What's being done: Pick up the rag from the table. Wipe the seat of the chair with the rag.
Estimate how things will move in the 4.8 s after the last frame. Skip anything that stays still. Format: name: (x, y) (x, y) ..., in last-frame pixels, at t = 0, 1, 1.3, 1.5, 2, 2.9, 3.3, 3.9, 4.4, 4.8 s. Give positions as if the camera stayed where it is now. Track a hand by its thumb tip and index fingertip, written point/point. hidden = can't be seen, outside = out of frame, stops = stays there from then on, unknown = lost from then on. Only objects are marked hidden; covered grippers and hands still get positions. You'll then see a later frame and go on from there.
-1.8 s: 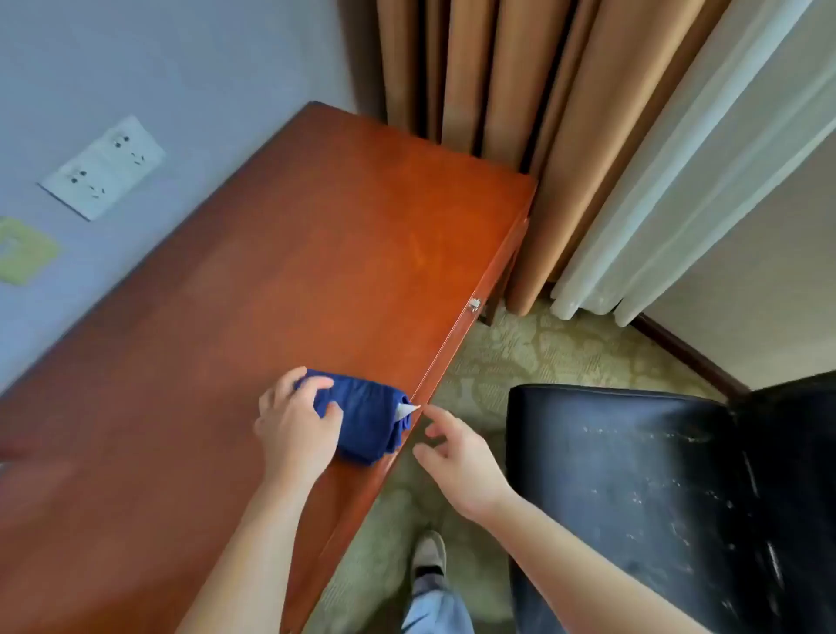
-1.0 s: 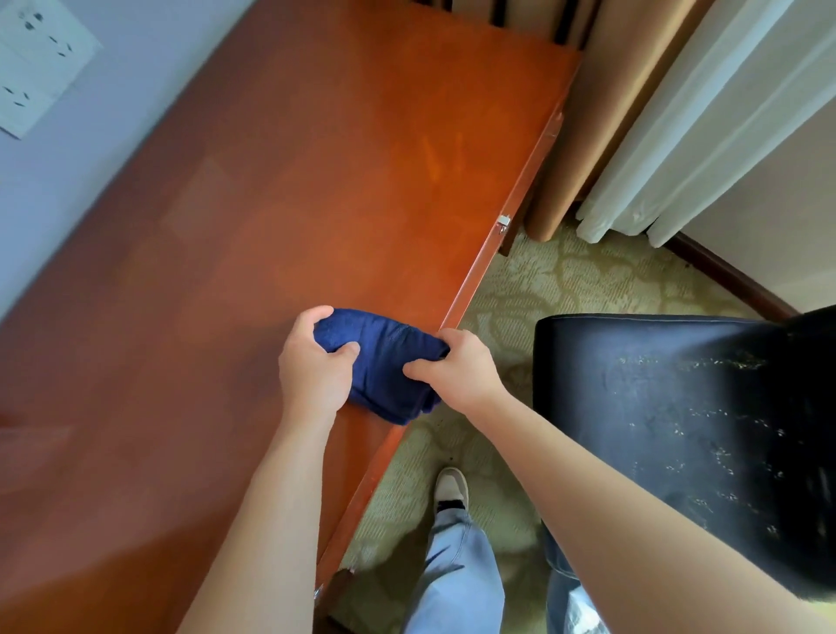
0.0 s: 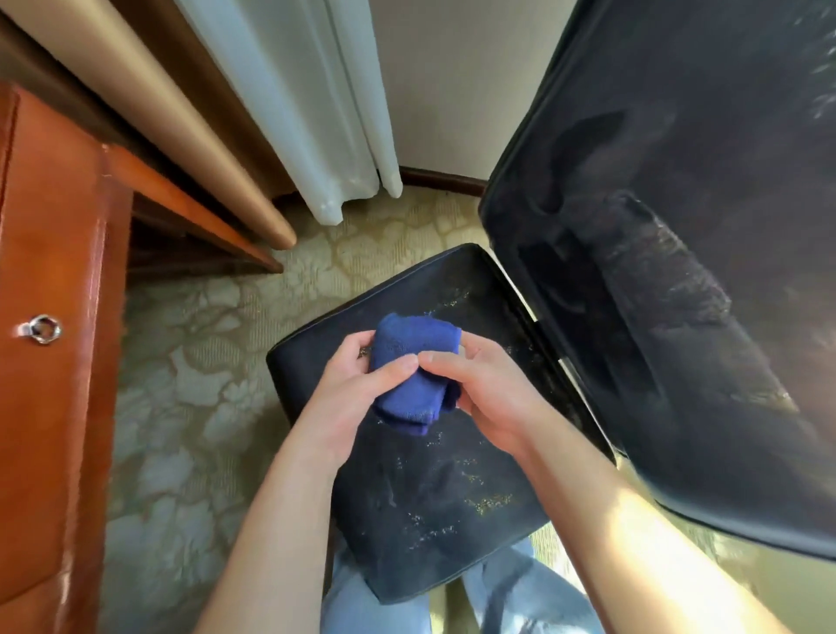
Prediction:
blue rag: (415, 370) (466, 305) (492, 288) (492, 286) (435, 294) (412, 279) (465, 266) (446, 282) (368, 364) (378, 311)
left hand: (416, 362)/(395, 339) (386, 296)/(392, 285) (375, 305)/(379, 282) (368, 309)/(380, 284) (366, 310)/(380, 286) (368, 307)/(380, 282) (369, 306)/(382, 281) (336, 316)/(346, 295) (332, 328)/(344, 300) (302, 357)/(301, 331)
right hand: (419, 358)/(409, 349) (456, 309)/(481, 301) (478, 299)/(519, 282) (476, 296)/(521, 277) (429, 311)/(448, 287) (412, 296)/(422, 267) (454, 280)/(476, 256) (439, 297)/(456, 269) (374, 376)/(367, 344) (375, 331)/(381, 296)

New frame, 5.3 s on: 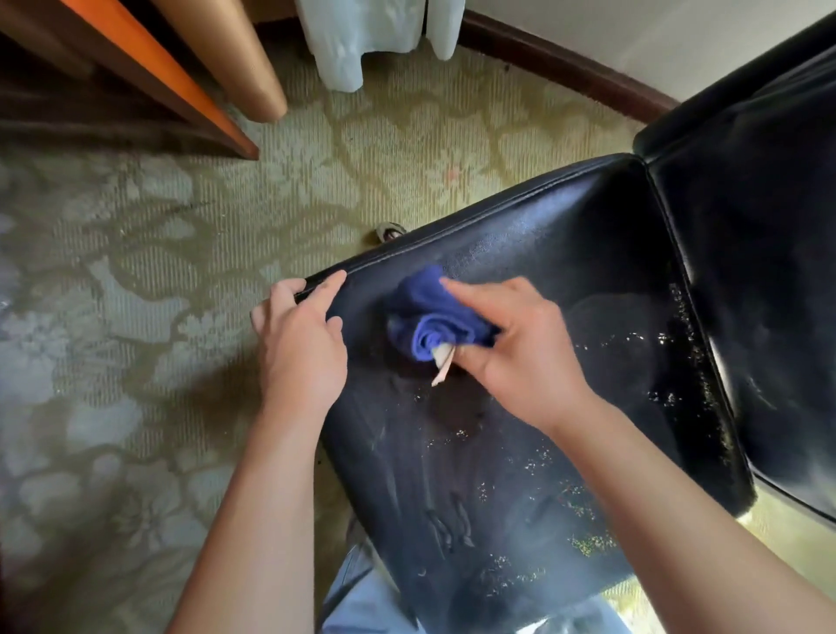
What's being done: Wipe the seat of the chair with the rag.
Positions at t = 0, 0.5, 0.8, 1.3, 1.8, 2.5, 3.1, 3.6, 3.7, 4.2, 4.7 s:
blue rag: (431, 316) (426, 266) (389, 365) (349, 258) (329, 275) (447, 327) (449, 343) (403, 426) (400, 383) (477, 389) (470, 481)
left hand: (330, 312)/(332, 264) (327, 314)/(305, 260) (320, 322)/(301, 262) (297, 348)/(303, 290) (290, 355)/(303, 298) (338, 402)/(331, 351) (337, 428)/(332, 370) (322, 452)/(327, 390) (320, 452)/(323, 390) (367, 437)/(357, 386) (384, 431)/(385, 383)
right hand: (447, 341)/(448, 275) (420, 304)/(431, 241) (404, 382)/(381, 333) (355, 287)/(348, 226) (346, 303)/(326, 247) (456, 359)/(467, 300) (454, 373)/(463, 321) (406, 458)/(401, 400) (402, 412)/(399, 359) (484, 420)/(492, 368) (482, 496)/(467, 449)

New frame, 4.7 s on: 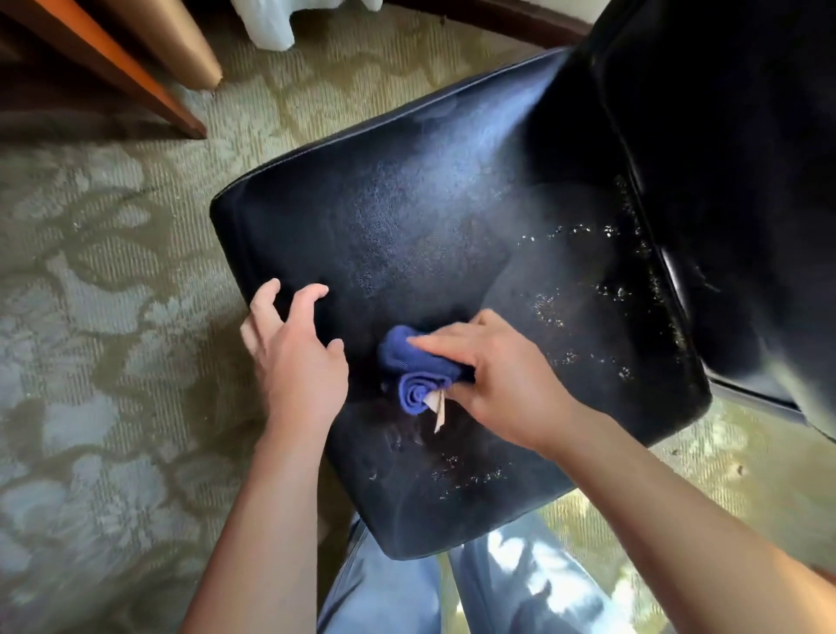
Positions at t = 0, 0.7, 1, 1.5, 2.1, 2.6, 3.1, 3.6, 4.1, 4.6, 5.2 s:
blue rag: (418, 369) (462, 332) (525, 241) (577, 205) (571, 229) (567, 175) (527, 235) (595, 157) (613, 223) (616, 174) (571, 288)
left hand: (333, 342)/(326, 292) (362, 323)/(349, 262) (392, 312)/(386, 260) (424, 297)/(418, 247) (434, 288)/(425, 241) (456, 253)/(453, 201) (440, 237)/(457, 186) (470, 247)/(463, 199) stops
right hand: (432, 383)/(411, 336) (483, 349)/(459, 304) (522, 278)/(533, 223) (572, 244)/(592, 183) (571, 259)/(586, 200) (572, 213)/(581, 144) (535, 261)/(524, 216) (603, 196)/(616, 133) (611, 256)/(635, 204) (617, 220)/(645, 164) (594, 318)/(580, 266)

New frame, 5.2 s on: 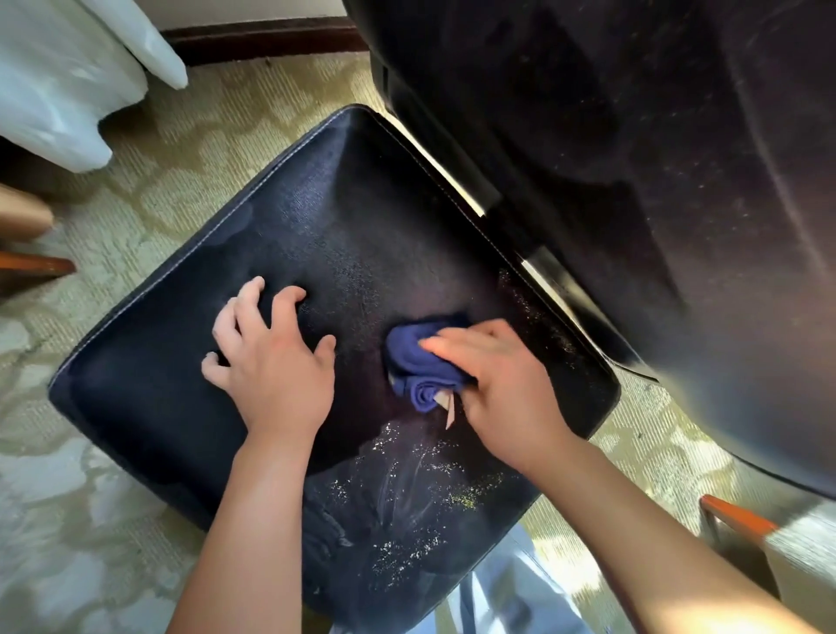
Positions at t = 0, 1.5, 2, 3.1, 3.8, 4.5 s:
blue rag: (425, 362) (608, 394) (592, 388) (533, 325) (520, 283) (525, 325)
left hand: (329, 343)/(299, 301) (398, 380)/(392, 329) stops
right hand: (456, 384)/(425, 336) (598, 415)/(640, 381) (583, 418)/(621, 373) (518, 353)/(546, 303) (517, 316)/(542, 265) (525, 359)/(550, 307)

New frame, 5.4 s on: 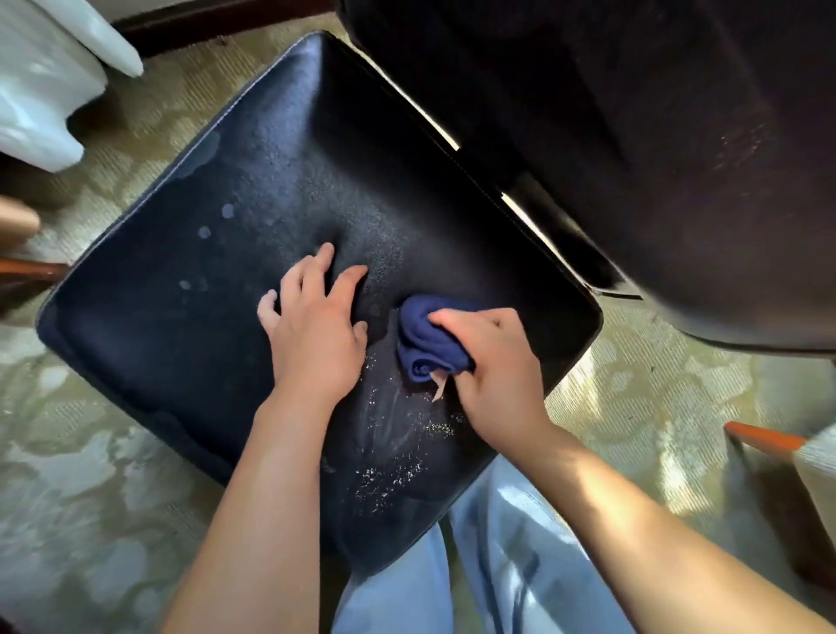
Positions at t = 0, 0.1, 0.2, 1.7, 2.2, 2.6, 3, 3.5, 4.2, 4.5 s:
blue rag: (431, 340) (421, 366) (429, 341) (318, 414) (272, 409) (293, 510) (211, 443) (238, 527) (351, 450) (452, 396)
left hand: (361, 324)/(357, 267) (358, 331)/(355, 281) (344, 354)/(337, 309) (253, 497)/(218, 458) (260, 509)/(227, 477) (249, 522)/(234, 477) (236, 531)/(221, 488) (246, 562)/(230, 495) (287, 512)/(264, 482) (306, 513)/(280, 478)
right hand: (453, 366)/(437, 312) (450, 392)/(414, 342) (457, 364)/(432, 316) (344, 437)/(311, 418) (304, 423)/(262, 401) (310, 517)/(278, 504) (244, 455)/(199, 432) (266, 517)/(220, 518) (377, 464)/(348, 446) (463, 414)/(457, 410)

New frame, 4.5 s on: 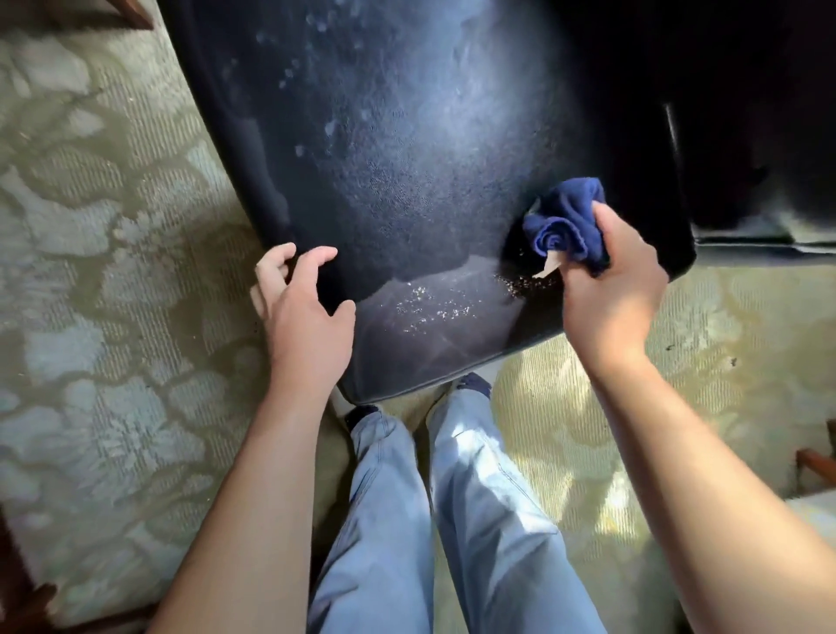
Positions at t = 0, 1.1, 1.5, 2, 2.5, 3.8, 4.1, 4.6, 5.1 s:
blue rag: (566, 225) (425, 346) (622, 249) (469, 311) (647, 222) (398, 359) (352, 312) (371, 419) (524, 326)
left hand: (344, 304)/(337, 254) (332, 314)/(336, 254) (389, 315)/(388, 264) (380, 320)/(388, 264) (376, 327)/(395, 268) (312, 388)/(335, 319) (300, 358)/(314, 299) (319, 367)/(328, 310) (361, 346)/(358, 296)
right hand: (563, 253)/(565, 240) (442, 367)/(415, 334) (617, 287)/(626, 252) (499, 349)/(477, 302) (638, 252)/(656, 205) (424, 394)/(407, 345) (360, 337)/(345, 295) (408, 433)/(371, 407) (526, 360)/(543, 321)

